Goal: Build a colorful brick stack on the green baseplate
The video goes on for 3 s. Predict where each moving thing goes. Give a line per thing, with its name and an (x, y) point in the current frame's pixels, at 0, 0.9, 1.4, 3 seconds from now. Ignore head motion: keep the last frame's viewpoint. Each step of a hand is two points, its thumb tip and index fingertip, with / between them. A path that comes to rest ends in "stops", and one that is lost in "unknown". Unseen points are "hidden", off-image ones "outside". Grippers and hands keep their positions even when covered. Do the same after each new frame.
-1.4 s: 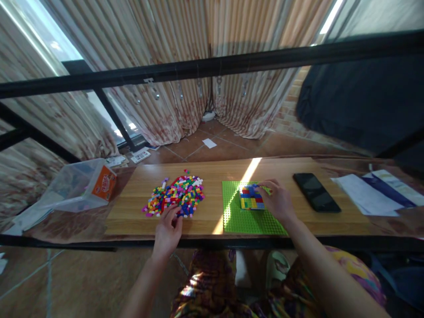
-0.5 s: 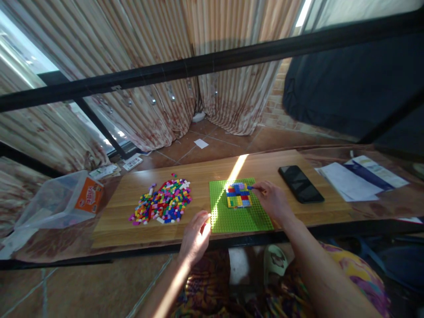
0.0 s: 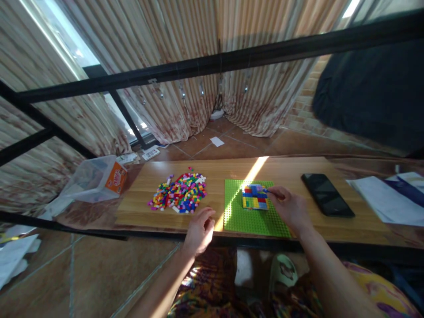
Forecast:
long blue brick: (266, 191) (229, 210) (211, 208) (209, 207)
left hand: (212, 221)/(217, 214) (175, 210)/(178, 206) (178, 212)/(176, 207) (247, 201)/(252, 187)
right hand: (270, 194)/(268, 193) (231, 214)/(229, 212) (215, 210)/(212, 210) (253, 187)/(253, 189)

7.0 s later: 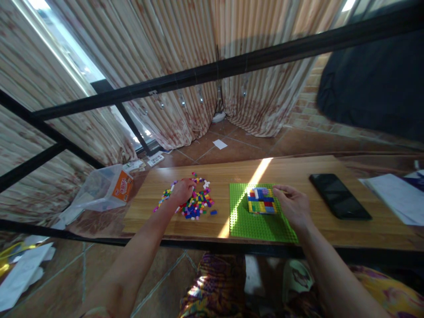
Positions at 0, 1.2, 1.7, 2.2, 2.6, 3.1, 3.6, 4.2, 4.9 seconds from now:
small green brick: hidden hidden (231, 218) (215, 204) (225, 205) (275, 194) (262, 192) hidden hidden
white brick: hidden (233, 212) (227, 220) (197, 234) (195, 233) (203, 228) (203, 229) (204, 229) (211, 227)
left hand: (191, 187)/(197, 188) (239, 213)/(234, 210) (231, 217)/(227, 214) (200, 227)/(199, 224) (198, 227)/(198, 225) (207, 224)/(204, 221) (206, 224)/(204, 221) (206, 224)/(204, 221) (213, 227)/(210, 220)
right hand: (273, 189)/(271, 188) (236, 212)/(232, 213) (232, 216)/(230, 219) (218, 205)/(215, 207) (227, 208)/(222, 204) (278, 195)/(273, 195) (266, 194)/(260, 194) (263, 188)/(264, 186) unknown

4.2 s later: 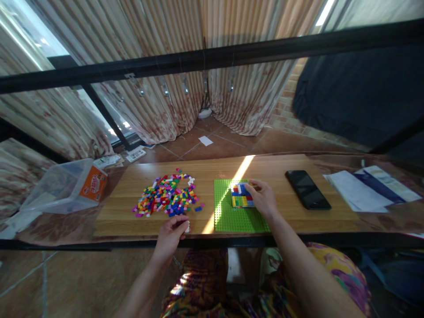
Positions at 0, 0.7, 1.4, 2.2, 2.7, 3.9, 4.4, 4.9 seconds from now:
white brick: (187, 227) (195, 225) (242, 203) (251, 186) (252, 186) hidden hidden hidden
left hand: (190, 222)/(188, 219) (198, 225)/(194, 217) (238, 207)/(234, 202) (230, 219)/(227, 216) (230, 220)/(228, 217) (209, 221)/(209, 219) (167, 220)/(170, 213) (176, 206)/(178, 202)

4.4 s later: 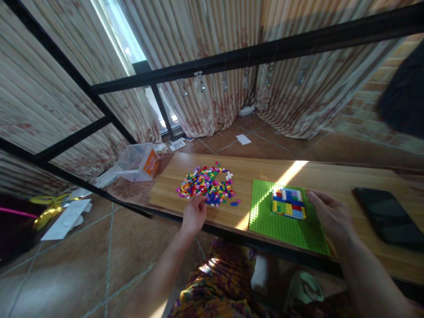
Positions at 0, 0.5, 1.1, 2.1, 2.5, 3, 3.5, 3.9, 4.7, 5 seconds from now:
small blue brick: hidden hidden (276, 212) (296, 194) (294, 191) (293, 189) (293, 190) (293, 190) hidden hidden
left hand: (204, 204)/(207, 199) (213, 194)/(216, 191) (282, 212)/(279, 213) (254, 213)/(251, 214) (268, 223)/(272, 205) (268, 225)/(273, 203) unknown
right hand: (307, 193)/(304, 192) (308, 192)/(305, 191) (276, 217)/(271, 209) (299, 193)/(293, 191) (296, 193)/(291, 191) (296, 190)/(292, 188) (296, 192)/(291, 190) (295, 192)/(289, 191) (289, 195)/(291, 187) (291, 198)/(294, 189)

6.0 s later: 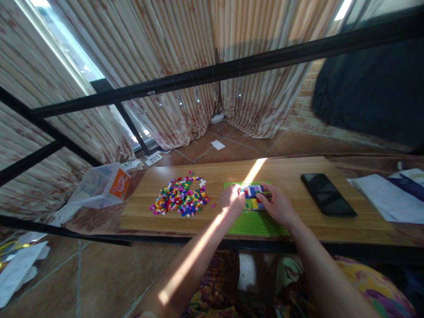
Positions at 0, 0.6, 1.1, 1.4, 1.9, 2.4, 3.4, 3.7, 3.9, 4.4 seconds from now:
small pink brick: hidden hidden hidden hidden hidden hidden (190, 193) (216, 192) (237, 190) (242, 186)
left hand: (244, 192)/(243, 195) (248, 192)/(248, 189) (246, 190)/(246, 188) (246, 191)/(246, 189) (214, 198)/(214, 196) (188, 214)/(190, 209) (190, 194)/(194, 192) (215, 195)/(217, 191) (236, 195)/(238, 190) (245, 192)/(243, 180)

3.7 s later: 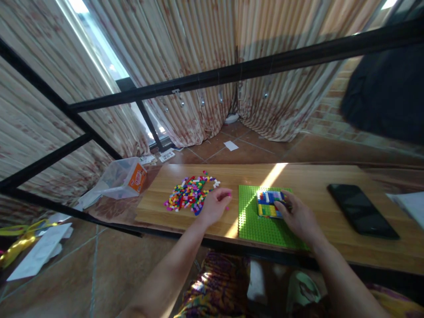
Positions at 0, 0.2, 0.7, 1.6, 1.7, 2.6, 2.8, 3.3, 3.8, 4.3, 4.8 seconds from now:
small pink brick: (231, 193) (254, 194) (258, 190) (260, 187) (261, 188) (260, 194) stops
magenta brick: hidden hidden hidden hidden hidden (165, 206) (165, 206) (165, 206) (165, 208) (184, 201) (249, 193)
left hand: (230, 197)/(233, 193) (253, 199)/(255, 194) (262, 196)/(261, 184) (265, 190)/(263, 185) (265, 190)/(262, 186) (242, 203)/(243, 196) (205, 210)/(207, 204) (169, 213)/(169, 207) (171, 210)/(170, 211) (185, 206)/(188, 200) (247, 195)/(247, 194)

